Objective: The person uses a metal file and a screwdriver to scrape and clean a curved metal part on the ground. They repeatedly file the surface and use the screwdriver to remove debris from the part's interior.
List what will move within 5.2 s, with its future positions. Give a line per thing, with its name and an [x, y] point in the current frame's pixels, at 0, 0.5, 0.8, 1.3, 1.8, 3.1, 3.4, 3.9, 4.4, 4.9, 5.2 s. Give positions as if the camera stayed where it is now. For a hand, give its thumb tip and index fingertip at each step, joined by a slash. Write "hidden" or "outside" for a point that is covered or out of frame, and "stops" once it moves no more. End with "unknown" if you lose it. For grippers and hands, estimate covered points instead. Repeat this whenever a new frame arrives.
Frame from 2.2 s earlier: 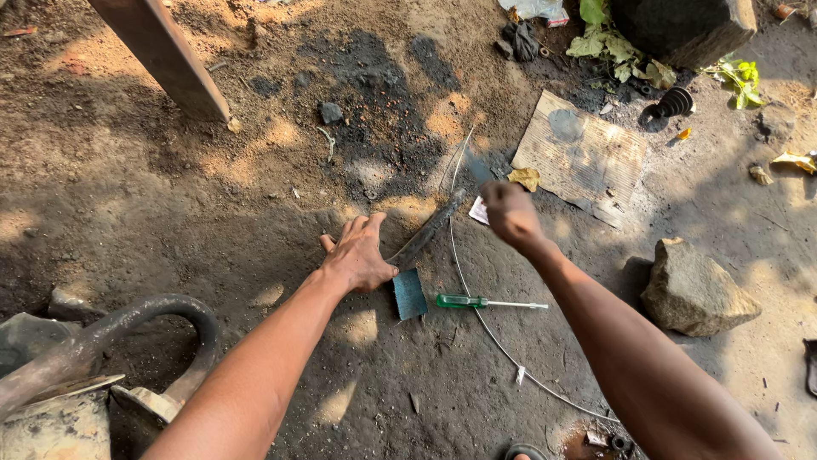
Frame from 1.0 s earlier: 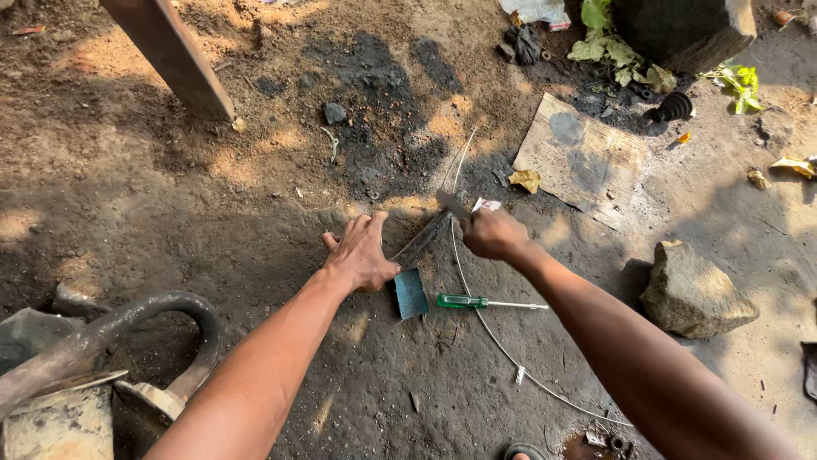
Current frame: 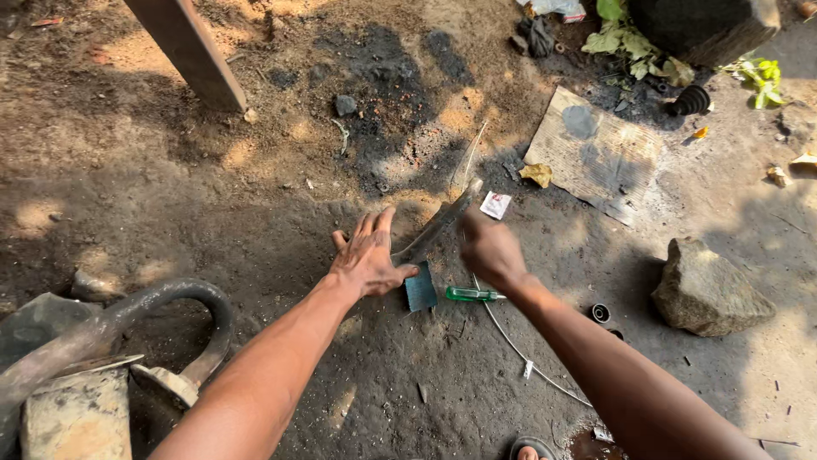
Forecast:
curved metal pipe with round flange: [428, 235] [434, 228] [430, 230] [406, 244] [417, 239] [409, 228] stops
flat metal file: [433, 232] [420, 248] [444, 232] [483, 203] [470, 202] [494, 186] [494, 179] [501, 181] [450, 207] hidden hidden
left hand: [417, 279]/[386, 203] [425, 270]/[380, 192] [428, 258]/[380, 187] [390, 206]/[375, 182] [375, 253]/[362, 241] [411, 249]/[389, 225] [404, 252]/[387, 242] [390, 258]/[379, 257] [389, 255]/[375, 248] [388, 257]/[379, 251] [389, 255]/[377, 255]
right hand: [463, 228]/[465, 235] [454, 253]/[453, 251] [470, 236]/[470, 242] [497, 224]/[494, 234] [483, 223]/[483, 237] [507, 209]/[494, 226] [498, 202]/[488, 219] [499, 212]/[487, 228] [466, 227]/[460, 248] [464, 224]/[469, 233] [469, 226]/[471, 229]

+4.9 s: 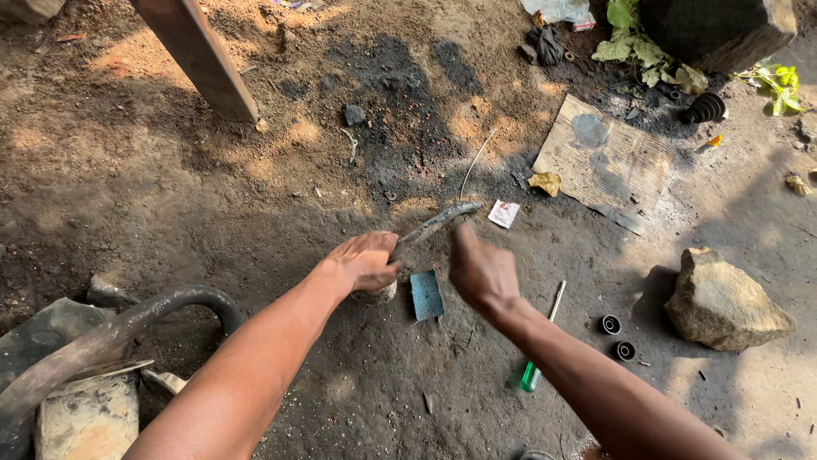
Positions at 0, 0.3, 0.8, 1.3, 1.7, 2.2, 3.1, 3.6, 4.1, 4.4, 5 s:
flat metal file: hidden hidden hidden hidden hidden hidden hidden [479, 157] [443, 209] [421, 180] hidden
right hand: [466, 231]/[471, 240] [471, 233]/[472, 236] [492, 231]/[493, 231] [475, 215]/[482, 220] [482, 236]/[479, 237] [463, 253]/[466, 251] [474, 214]/[478, 222] [514, 182]/[514, 195] [474, 222]/[489, 235] [461, 205]/[466, 204] [492, 189]/[498, 200]

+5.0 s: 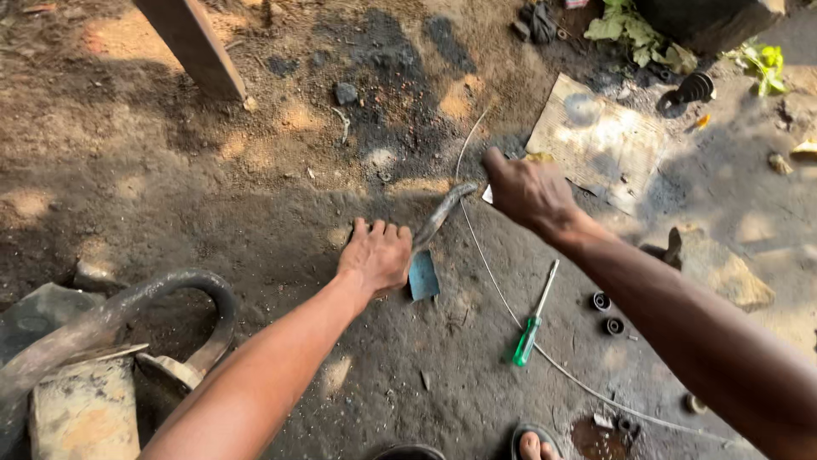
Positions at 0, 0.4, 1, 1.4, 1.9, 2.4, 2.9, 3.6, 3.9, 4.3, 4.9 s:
curved metal pipe with round flange: [428, 230] [437, 239] [437, 239] [436, 238] [435, 236] [439, 237] [426, 229] [390, 225] [384, 227] [376, 241] [399, 247]
flat metal file: hidden hidden hidden hidden hidden hidden [467, 128] [424, 196] [404, 208] [463, 179] [465, 202]
left hand: [394, 250]/[390, 251] [406, 257]/[402, 249] [406, 258]/[402, 246] [406, 266]/[401, 249] [406, 260]/[398, 243] [404, 262]/[402, 246] [394, 257]/[393, 249] [391, 229]/[375, 256] [390, 225]/[373, 246] [382, 210]/[390, 231] [380, 260]/[384, 257]
right hand: [496, 173]/[502, 185] [493, 174]/[500, 181] [508, 177]/[511, 185] [500, 157]/[512, 171] [494, 190]/[497, 193] [506, 163]/[517, 180] [493, 153]/[504, 167] [449, 219]/[451, 225] [443, 207]/[445, 223] [489, 200]/[496, 209] [475, 228]/[480, 239]

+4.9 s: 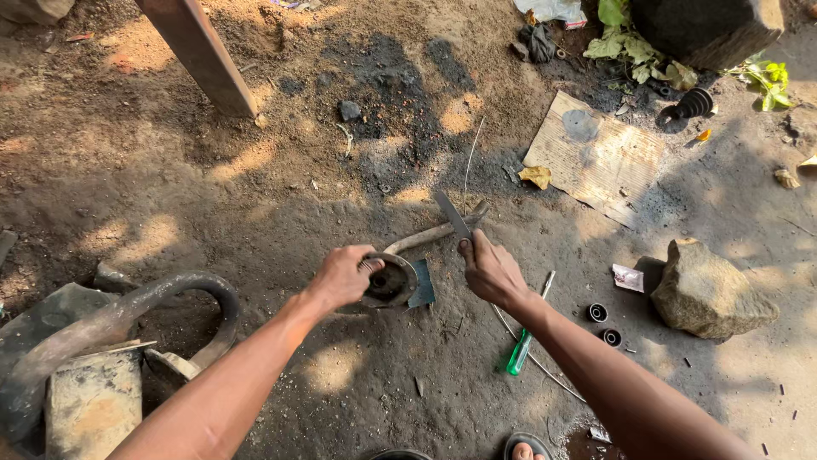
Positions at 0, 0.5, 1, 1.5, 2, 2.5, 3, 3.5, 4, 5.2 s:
curved metal pipe with round flange: [393, 259] [381, 243] [377, 245] [377, 225] [404, 227] [398, 224] [393, 225] [400, 227] [378, 220] [400, 253]
flat metal file: [454, 216] [453, 183] [409, 237] [462, 192] [436, 230] [432, 233] [430, 241] [421, 256] [413, 253] [427, 269]
left hand: [375, 271]/[379, 269] [354, 223]/[345, 226] [352, 231]/[350, 236] [354, 191]/[352, 215] [398, 196]/[398, 208] [379, 187]/[380, 212] [369, 189]/[377, 207] [370, 203]/[381, 221] [364, 232]/[367, 218] [396, 297]/[377, 218]
right hand: [463, 240]/[470, 251] [472, 202]/[470, 216] [426, 240]/[427, 248] [483, 213]/[485, 219] [464, 223]/[459, 228] [456, 236]/[459, 235] [453, 244]/[461, 243] [438, 261]/[446, 265] [440, 258]/[446, 259] [443, 270]/[425, 266]

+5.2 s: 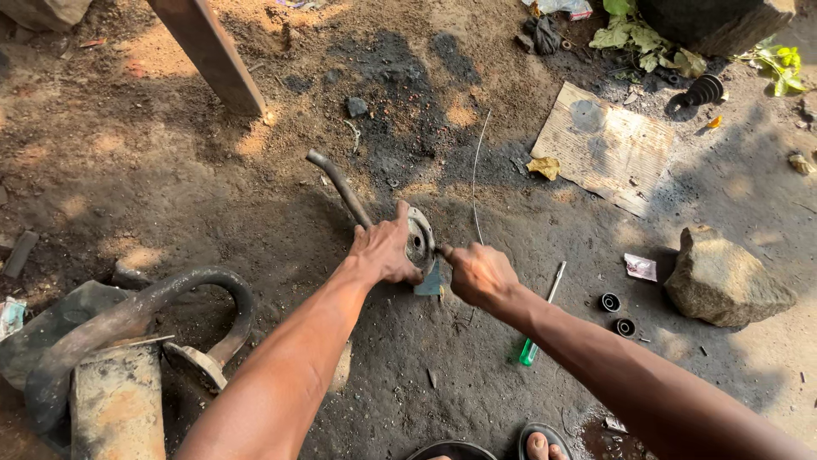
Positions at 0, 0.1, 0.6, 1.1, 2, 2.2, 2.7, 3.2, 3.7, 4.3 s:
flat metal file: [439, 249] [441, 241] [438, 256] [422, 253] [423, 232] [432, 225] [426, 230] [432, 260] [432, 240] [434, 235]
right hand: [455, 250]/[438, 247] [463, 250]/[438, 236] [452, 252]/[445, 249] [433, 247]/[424, 244] [429, 232]/[434, 235] [443, 230]/[439, 235] [429, 241]/[427, 239] [442, 268]/[437, 258] [447, 250]/[450, 261] [444, 236]/[437, 235]

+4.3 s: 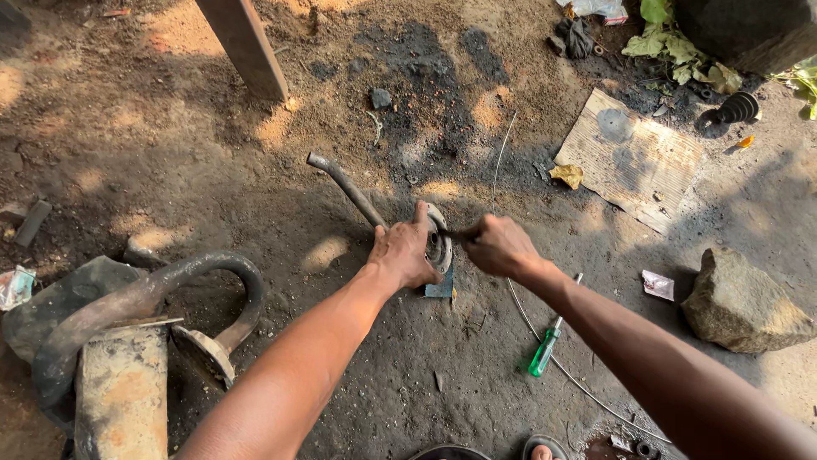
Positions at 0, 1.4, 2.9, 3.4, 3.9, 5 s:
flat metal file: [454, 234] [463, 262] [471, 231] [455, 243] [544, 258] [544, 258]
green-handled screwdriver: [551, 335] [551, 335] [551, 335] [551, 335] [551, 335] [493, 217]
right hand: [466, 237]/[459, 234] [445, 259]/[443, 246] [458, 242]/[450, 234] [450, 244]/[446, 236] [572, 319]/[532, 310] [501, 162]/[495, 191]

